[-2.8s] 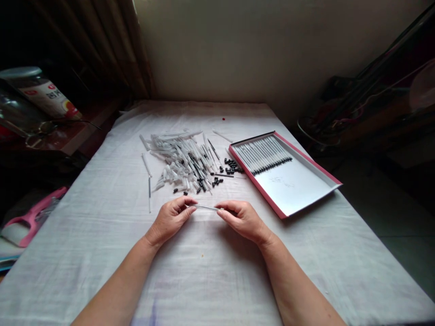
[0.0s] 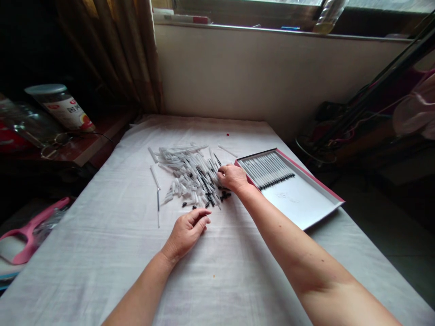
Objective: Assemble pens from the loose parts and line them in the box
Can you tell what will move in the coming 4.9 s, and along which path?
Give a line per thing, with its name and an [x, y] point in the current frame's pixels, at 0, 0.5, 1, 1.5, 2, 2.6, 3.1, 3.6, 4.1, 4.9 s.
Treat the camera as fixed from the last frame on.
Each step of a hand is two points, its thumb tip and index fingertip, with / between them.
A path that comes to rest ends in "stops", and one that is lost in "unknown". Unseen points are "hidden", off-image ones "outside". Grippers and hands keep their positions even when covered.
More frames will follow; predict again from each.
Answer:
translucent pen barrel: hidden [221, 180] [216, 196] [202, 197] [203, 196] [199, 201] [208, 205] [212, 206] [211, 207] [218, 211]
thin black ink refill: hidden hidden hidden [220, 165] [217, 168] [245, 195] [238, 199] [214, 205] hidden hidden
left hand: [209, 219]/[211, 215] [207, 215]/[208, 212] [202, 213]/[200, 196] [196, 210]/[198, 201] [194, 208]/[197, 199] [192, 208]/[197, 201] [197, 212]/[202, 204] [202, 216]/[205, 211] [199, 214]/[203, 209] [204, 217]/[208, 212]
right hand: [218, 172]/[219, 173] [223, 179]/[223, 179] [230, 195]/[227, 195] [224, 178]/[224, 178] [230, 178]/[228, 178] [270, 188]/[265, 189] [261, 190]/[257, 191] [228, 207]/[228, 186] [233, 197]/[229, 195] [234, 211]/[232, 208]

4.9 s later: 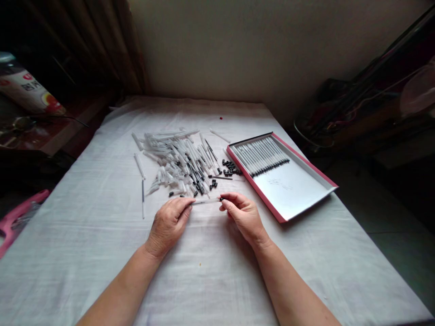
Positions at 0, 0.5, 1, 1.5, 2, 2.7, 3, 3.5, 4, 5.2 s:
left hand: [190, 208]/[195, 201] [190, 208]/[195, 202] [190, 209]/[196, 202] [192, 212]/[198, 205] [192, 211]/[198, 205] [192, 211]/[198, 205] [192, 211]/[198, 205] [188, 208]/[190, 207] [189, 209]/[191, 205] [185, 205]/[184, 199]
right hand: [221, 201]/[220, 198] [222, 201]/[220, 197] [221, 203]/[219, 200] [223, 202]/[224, 212] [223, 204]/[222, 209] [225, 206]/[222, 204] [223, 207]/[221, 204] [230, 200]/[230, 207] [229, 199]/[228, 206] [217, 208]/[212, 206]

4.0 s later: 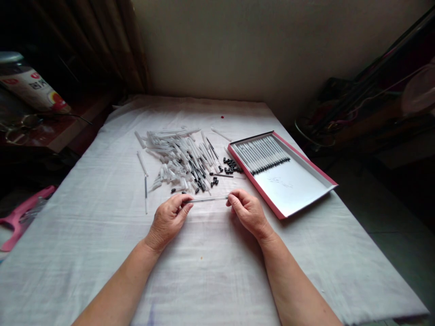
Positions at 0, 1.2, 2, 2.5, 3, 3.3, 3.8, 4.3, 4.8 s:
translucent pen barrel: [207, 199] [205, 199] [218, 195] [208, 204] [210, 206] [210, 209] [210, 208] [252, 165] [245, 158]
clear pen cap: hidden hidden [172, 187] [188, 195] [190, 197] [195, 203] [197, 203] hidden hidden
left hand: [191, 204]/[192, 201] [186, 201]/[186, 195] [174, 192]/[175, 183] [191, 197]/[189, 190] [193, 198]/[193, 193] [199, 204]/[198, 201] [202, 203]/[201, 202] [189, 192]/[189, 187] [192, 196]/[193, 190]
right hand: [230, 196]/[229, 202] [218, 204]/[213, 202] [225, 204]/[222, 200] [219, 211]/[213, 207] [220, 211]/[214, 210] [218, 213]/[212, 213] [216, 212]/[211, 213] [254, 165]/[250, 162] [248, 157]/[246, 158]

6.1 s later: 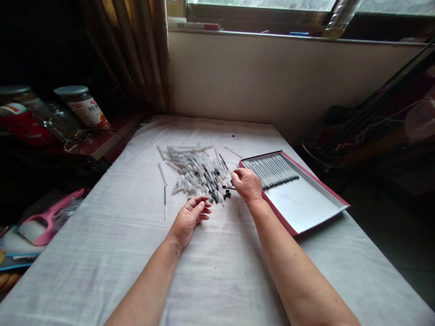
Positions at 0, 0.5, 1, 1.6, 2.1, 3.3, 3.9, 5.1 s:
translucent pen barrel: [230, 175] [218, 202] [223, 196] [197, 194] [214, 195] [216, 203] [204, 199] [221, 211]
thin black ink refill: [164, 201] [164, 201] [173, 200] [182, 198] [203, 198] [222, 199] hidden hidden
small black end plug: hidden hidden hidden hidden hidden hidden [211, 199] [231, 212]
left hand: [209, 203]/[208, 200] [212, 212]/[212, 204] unknown
right hand: [234, 174]/[233, 174] [227, 194]/[225, 201] [230, 193]/[228, 197] [197, 200]/[195, 202] [228, 191]/[227, 191] [239, 194]/[236, 193] [211, 201]/[209, 202] [232, 209]/[229, 216]

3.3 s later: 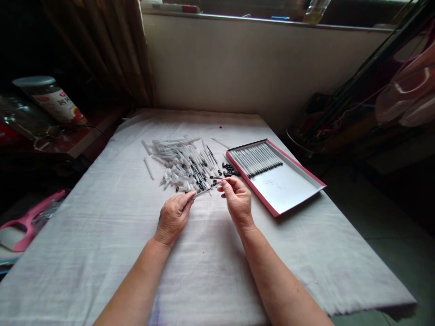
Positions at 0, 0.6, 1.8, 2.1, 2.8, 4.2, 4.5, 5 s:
translucent pen barrel: [202, 193] [191, 191] [208, 201] [208, 199] stops
small black end plug: hidden [199, 190] [217, 200] [217, 198] [225, 195] stops
left hand: [193, 201]/[196, 194] [185, 196]/[186, 191] [199, 204]/[203, 200] [199, 204]/[202, 200] [195, 203]/[195, 200] stops
right hand: [222, 182]/[220, 182] [199, 192]/[197, 193] [218, 197]/[216, 204] [219, 198]/[216, 201] [226, 192]/[227, 199] [227, 194]/[225, 195] [226, 192]/[227, 199] [226, 190]/[227, 197]

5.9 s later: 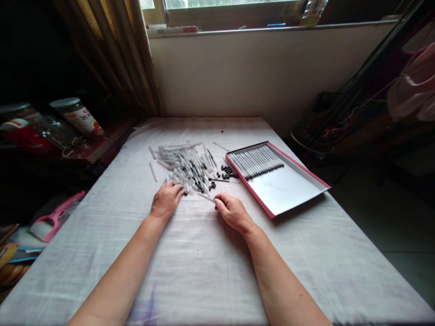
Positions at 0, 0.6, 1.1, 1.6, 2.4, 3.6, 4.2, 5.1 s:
translucent pen barrel: [207, 197] [206, 196] [204, 199] [205, 202] [218, 174] [252, 168] [242, 167] [242, 167]
clear pen cap: hidden [186, 187] [187, 192] [193, 199] [209, 170] hidden hidden hidden
left hand: [182, 191]/[183, 188] [186, 190]/[187, 185] [190, 191]/[188, 189] [198, 197]/[196, 196] [189, 189]/[190, 185] [192, 192]/[193, 190] stops
right hand: [215, 200]/[213, 204] [213, 202]/[212, 204] [213, 203]/[212, 207] [211, 206]/[207, 207] [227, 181]/[223, 180] [262, 168]/[258, 170] [252, 174]/[249, 173] [251, 179]/[250, 174]

